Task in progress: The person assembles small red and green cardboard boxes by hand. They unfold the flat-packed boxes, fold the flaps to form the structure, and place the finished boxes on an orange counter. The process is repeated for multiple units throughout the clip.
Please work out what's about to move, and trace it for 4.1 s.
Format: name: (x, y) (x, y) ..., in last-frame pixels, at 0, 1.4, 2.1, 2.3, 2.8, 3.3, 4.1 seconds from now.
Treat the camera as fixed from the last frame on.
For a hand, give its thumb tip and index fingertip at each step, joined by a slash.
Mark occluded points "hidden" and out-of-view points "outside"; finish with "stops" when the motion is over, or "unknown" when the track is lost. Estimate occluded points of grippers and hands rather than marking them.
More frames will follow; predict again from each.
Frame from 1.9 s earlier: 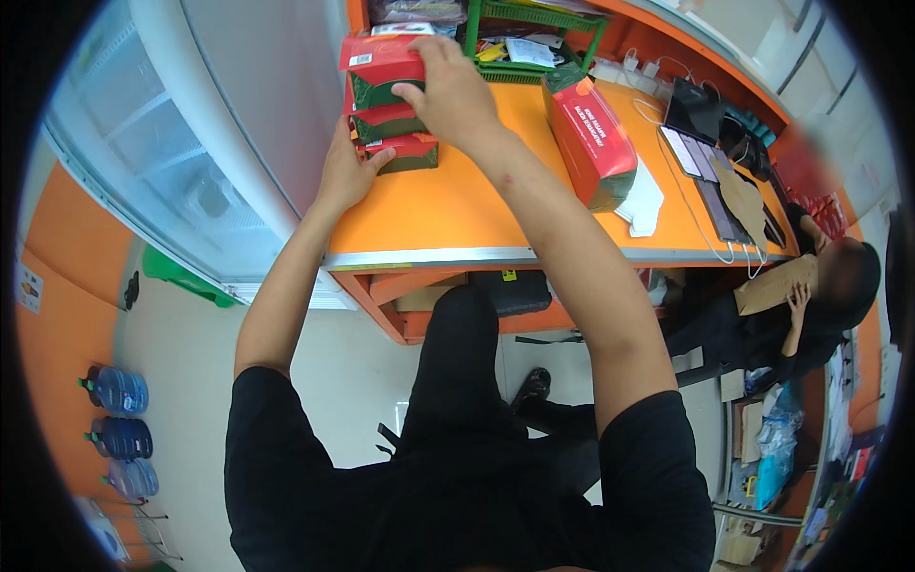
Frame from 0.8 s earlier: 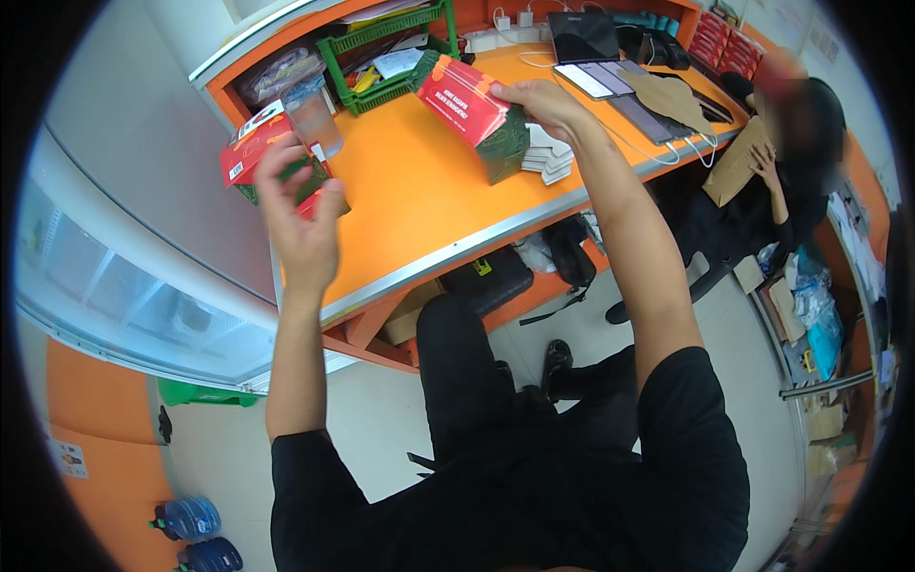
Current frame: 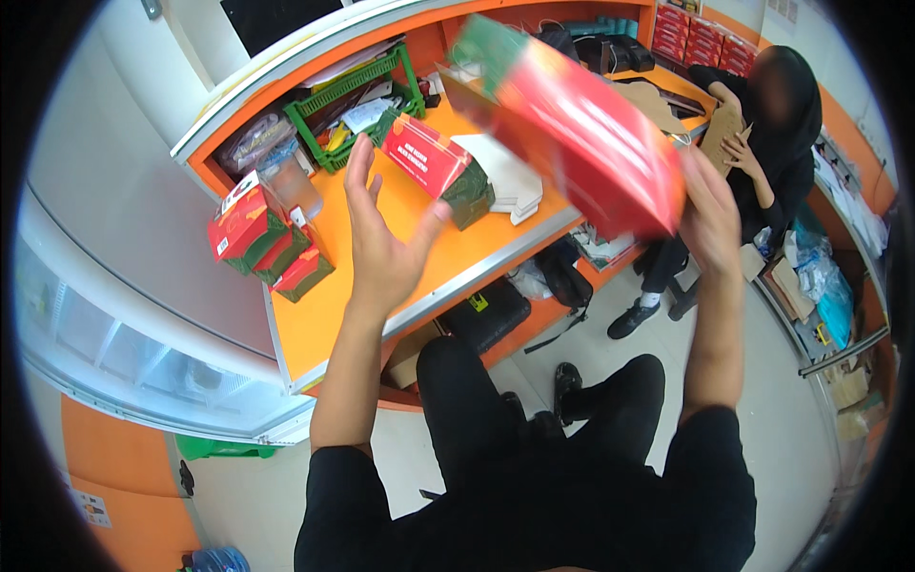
red and green cardboard box: (572, 129) (583, 412) (582, 407) (609, 375) (593, 342) (579, 340) (568, 347)
left hand: (453, 209)/(378, 141) (586, 404)/(572, 413) (589, 402)/(580, 397) (629, 366)/(629, 342) (580, 352)/(571, 337) (571, 353)/(553, 330) (560, 364)/(549, 340)
right hand: (684, 163)/(660, 159) (616, 396)/(616, 386) (609, 407)/(600, 394) (624, 374)/(618, 371) (587, 363)/(583, 357) (578, 362)/(575, 361) (610, 325)/(592, 345)

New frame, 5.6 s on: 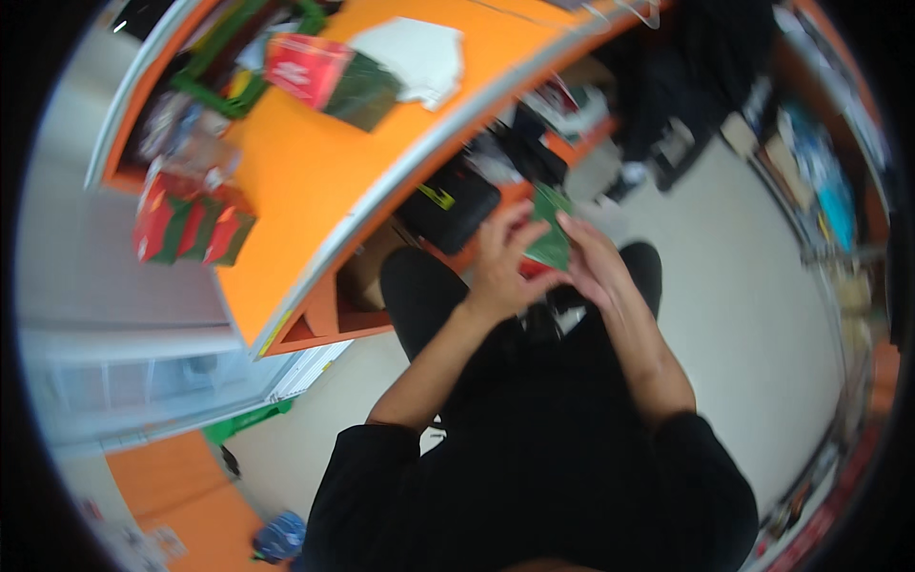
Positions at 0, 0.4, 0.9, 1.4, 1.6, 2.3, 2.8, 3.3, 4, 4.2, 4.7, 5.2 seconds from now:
red and green cardboard box: (549, 233) (546, 248) (544, 249) (510, 233) (516, 233) (514, 219) (514, 224) (513, 229) (505, 228) (505, 227) (496, 232) (515, 292)
left hand: (567, 280)/(546, 221) (536, 299)/(518, 203) (456, 247)/(495, 230) (474, 221)/(522, 205) (458, 228)/(501, 210) (448, 221)/(488, 198) (466, 213)/(511, 197) (468, 217)/(512, 200) (462, 218)/(505, 202) (462, 217)/(505, 202) (463, 232)/(497, 222) (472, 309)/(496, 283)
right hand: (566, 214)/(551, 217) (575, 210)/(563, 220) (624, 227)/(608, 234) (574, 232)/(553, 241) (578, 228)/(576, 232) (660, 242)/(643, 238) (553, 299)/(555, 233) (546, 280)/(561, 224) (540, 271)/(540, 232) (540, 271)/(539, 237) (547, 289)/(551, 237) (547, 306)/(557, 229)

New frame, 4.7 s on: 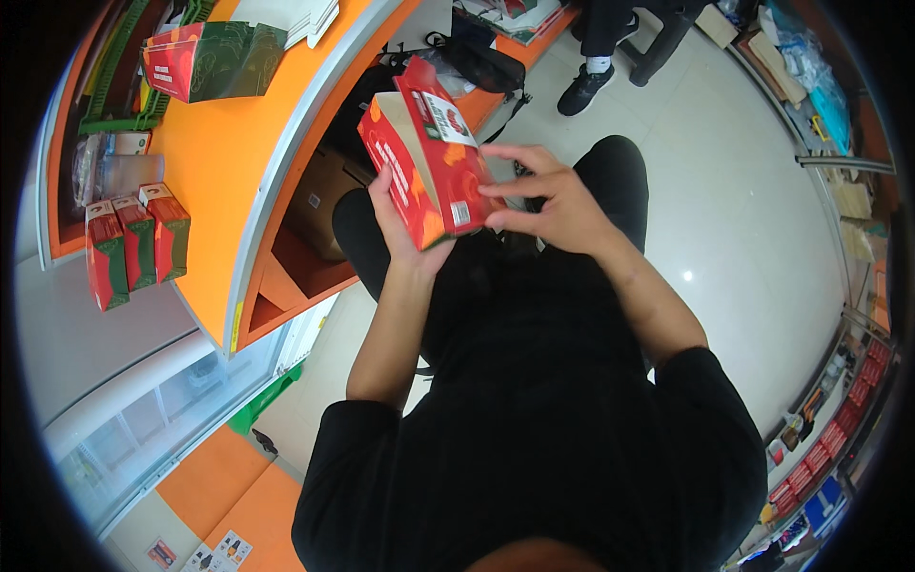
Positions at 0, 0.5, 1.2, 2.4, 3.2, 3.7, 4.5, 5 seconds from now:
red and green cardboard box: (426, 160) (463, 224) (457, 241) (517, 162) (473, 265) (467, 289) (405, 308) (215, 345)
left hand: (388, 170)/(431, 146) (421, 250)/(448, 212) (435, 250)/(406, 164) (498, 194)/(440, 166) (432, 246)/(428, 238) (421, 295)/(409, 280) (369, 326)/(362, 328) (185, 361)/(193, 347)
right hand: (498, 213)/(491, 152) (493, 240)/(492, 143) (484, 240)/(479, 162) (574, 125)/(555, 112) (473, 261)/(454, 227) (450, 281)/(430, 259) (140, 292)/(93, 268) (121, 277)/(91, 235)

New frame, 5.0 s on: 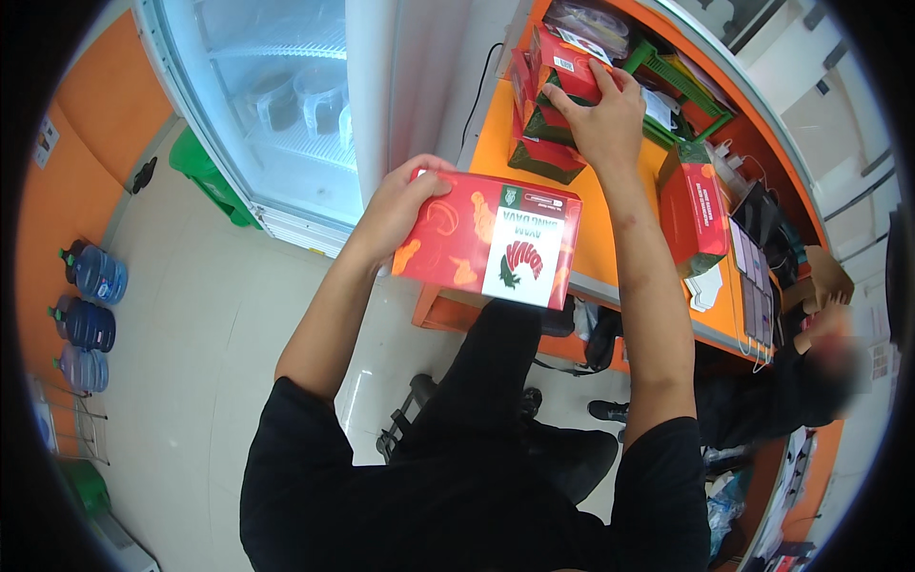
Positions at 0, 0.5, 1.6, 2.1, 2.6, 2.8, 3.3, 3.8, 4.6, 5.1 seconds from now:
red and green cardboard box: (569, 71) (645, 130) (553, 453) (547, 465) (548, 462) (542, 461) (557, 457) (638, 376) (523, 180) (530, 165)
red and green cardboard box: (489, 237) (536, 220) stops
left hand: (453, 177)/(451, 181) (488, 133)/(461, 105) (550, 428)/(565, 410) (546, 443)/(552, 434) (539, 452)/(549, 442) (535, 454)/(543, 444) (549, 442)/(554, 414) (628, 420)/(619, 369) (480, 129)/(460, 143) (501, 106)/(478, 120)
right hand: (549, 92)/(597, 64) (642, 228)/(702, 153) (566, 471)/(560, 430) (563, 475)/(553, 442) (563, 468)/(555, 443) (554, 470)/(550, 446) (588, 465)/(578, 446) (628, 444)/(642, 423) (638, 343)/(659, 315) (726, 242)/(718, 237)

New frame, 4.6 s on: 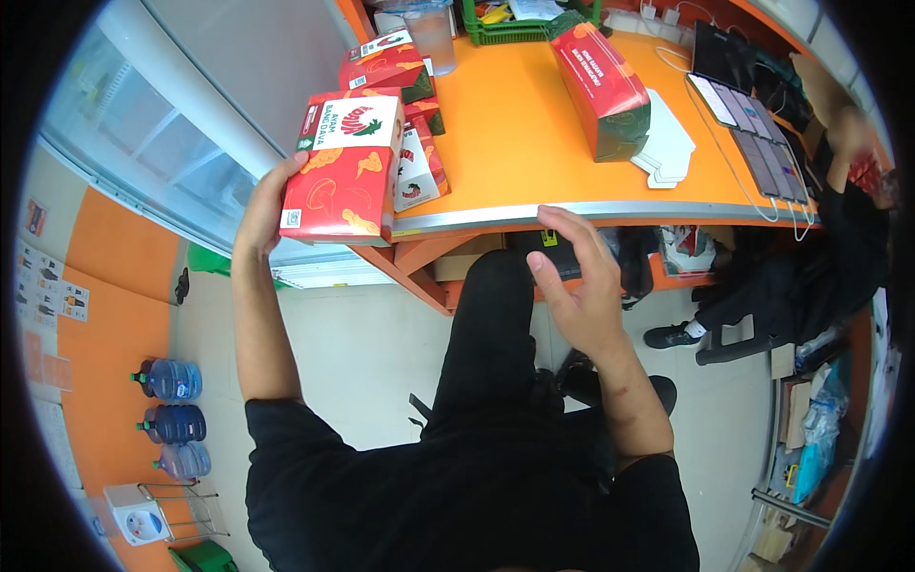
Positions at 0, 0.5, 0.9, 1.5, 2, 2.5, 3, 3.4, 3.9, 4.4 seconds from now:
red and green cardboard box: (345, 166) (367, 145) (379, 144) stops
red and green cardboard box: (600, 83) (602, 85) (603, 72) (724, 54) (662, 366) (617, 393) (615, 398) (612, 357) (604, 326) (593, 317)
left hand: (301, 150)/(316, 162) (329, 114)/(336, 131) (307, 104)/(306, 91) (601, 283)/(606, 252) (634, 369)/(651, 349) (596, 394)/(591, 387) (617, 386)/(597, 384) (632, 357)/(622, 346) (611, 326)/(606, 326) (594, 328)/(589, 304)
right hand: (537, 258)/(551, 215) (645, 91)/(644, 93) (640, 61)/(627, 70) (735, 59)/(721, 55) (707, 432)/(702, 413) (653, 411)/(641, 413) (655, 399)/(657, 394) (635, 385)/(633, 373) (605, 350)/(603, 346) (602, 345)/(595, 346)

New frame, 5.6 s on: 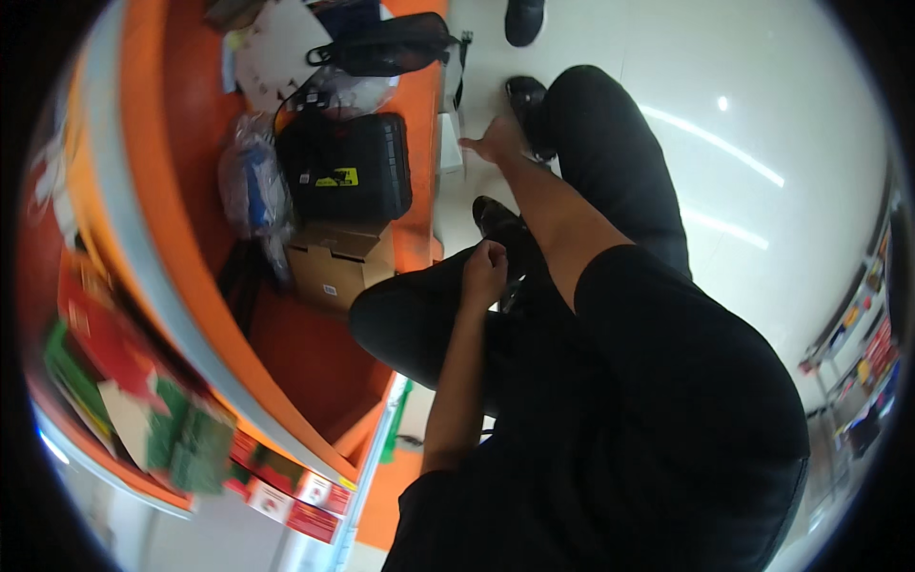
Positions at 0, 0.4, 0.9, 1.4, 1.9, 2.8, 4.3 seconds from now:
red and green cardboard box: (449, 142) (447, 131) (450, 126) (493, 150) (396, 339) (425, 358) (414, 317)
left hand: (503, 253)/(501, 249) (510, 241)/(506, 234) (500, 257)/(497, 251) (469, 222)/(440, 205) (447, 340)/(382, 315) (460, 347)/(389, 343) (373, 355)/(377, 306)
right hand: (463, 141)/(501, 119) (455, 139)/(468, 129) (447, 155)/(448, 145) (522, 116)/(512, 113) (496, 337)/(490, 327) (423, 310)/(445, 308) (467, 257)/(460, 254)

